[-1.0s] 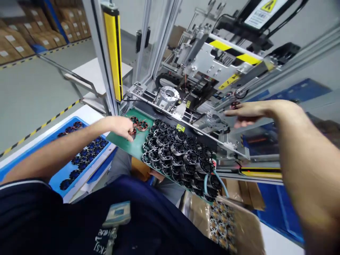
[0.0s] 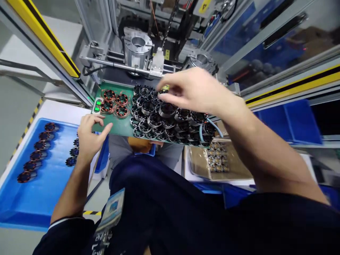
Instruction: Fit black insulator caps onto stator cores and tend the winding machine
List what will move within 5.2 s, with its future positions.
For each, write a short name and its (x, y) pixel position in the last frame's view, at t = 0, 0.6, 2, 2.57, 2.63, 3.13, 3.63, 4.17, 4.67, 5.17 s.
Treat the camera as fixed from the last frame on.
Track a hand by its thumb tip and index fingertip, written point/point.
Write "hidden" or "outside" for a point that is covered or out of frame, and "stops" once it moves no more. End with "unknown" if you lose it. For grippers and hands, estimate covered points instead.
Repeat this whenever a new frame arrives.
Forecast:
unwound stator core with black caps: (168, 108) (192, 112) (209, 56) (209, 55) (210, 55) (204, 58) (197, 61) stops
unwound stator core with black caps: hidden (171, 106) (148, 121) (133, 119) (135, 118) (137, 122) (135, 131) (135, 127) (136, 131) (138, 32)
left hand: (111, 123)/(104, 127) (175, 116)/(169, 113) (148, 122)/(147, 120) (134, 124)/(130, 115) (134, 123)/(133, 116) (131, 124)/(138, 119) (129, 132)/(140, 119) (124, 127)/(135, 111) (132, 138)/(135, 112) (97, 112)/(91, 109)
right hand: (156, 101)/(153, 95) (188, 120)/(190, 118) (206, 64)/(212, 49) stops

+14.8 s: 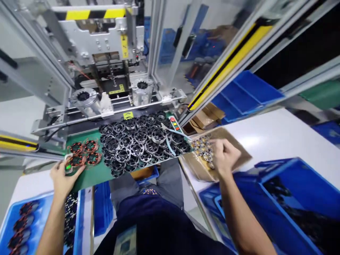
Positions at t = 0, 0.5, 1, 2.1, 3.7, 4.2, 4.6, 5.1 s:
copper-wound stator: (78, 161) (76, 161) (49, 176) (128, 217) (131, 208) (129, 201) (133, 222) (137, 238)
left hand: (82, 165)/(71, 159) (85, 163)/(75, 159) (56, 170)/(62, 165) (151, 241)/(127, 198) (134, 218)/(136, 194) (130, 207)/(132, 192) (156, 238)/(140, 208) (154, 242)/(143, 219)
right hand: (205, 140)/(206, 144) (182, 136)/(183, 133) (182, 133)/(184, 130) (144, 225)/(135, 209) (141, 228)/(149, 219) (137, 226)/(143, 220) (148, 199)/(155, 203) (148, 216)/(153, 208)

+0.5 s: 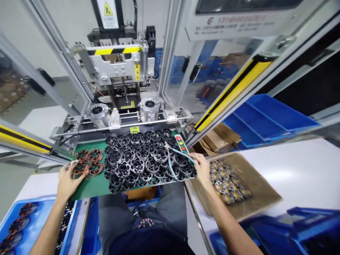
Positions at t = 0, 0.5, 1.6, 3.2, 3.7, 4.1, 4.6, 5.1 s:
copper-wound stator: (80, 168) (54, 180) (114, 244) (120, 232) (119, 223) (119, 252) outside (115, 250)
left hand: (87, 171)/(79, 165) (60, 174)/(67, 170) outside/(118, 219) (120, 246)/(128, 217) (119, 231)/(126, 214) outside/(129, 235) outside/(129, 250) outside/(122, 229)
right hand: (189, 157)/(190, 154) (189, 154)/(191, 150) outside/(122, 235) outside/(138, 252) outside/(130, 251) (141, 226)/(149, 233) (135, 248)/(144, 239) outside/(133, 253)

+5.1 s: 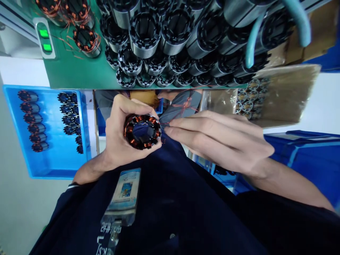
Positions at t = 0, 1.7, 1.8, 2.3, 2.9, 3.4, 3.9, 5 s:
copper-wound stator: (143, 132) (162, 148) (164, 152) (167, 156) (55, 123) (53, 144) (79, 62) (83, 60)
copper-wound stator: (87, 40) (87, 40) (87, 40) (87, 40) (87, 40) (59, 53) (146, 127) (135, 131)
left hand: (176, 154)/(155, 112) (173, 148)/(170, 148) (174, 150)/(170, 147) (160, 149)/(162, 143) (71, 119)/(89, 116) (73, 137)/(82, 129) (105, 73)/(87, 56) (157, 154)/(145, 112)
right hand: (172, 142)/(163, 137) (171, 147)/(193, 154) (177, 146)/(197, 152) (168, 159)/(175, 156) (148, 111)/(151, 112) (66, 63)/(79, 68) (136, 138)/(142, 136) (173, 146)/(162, 143)

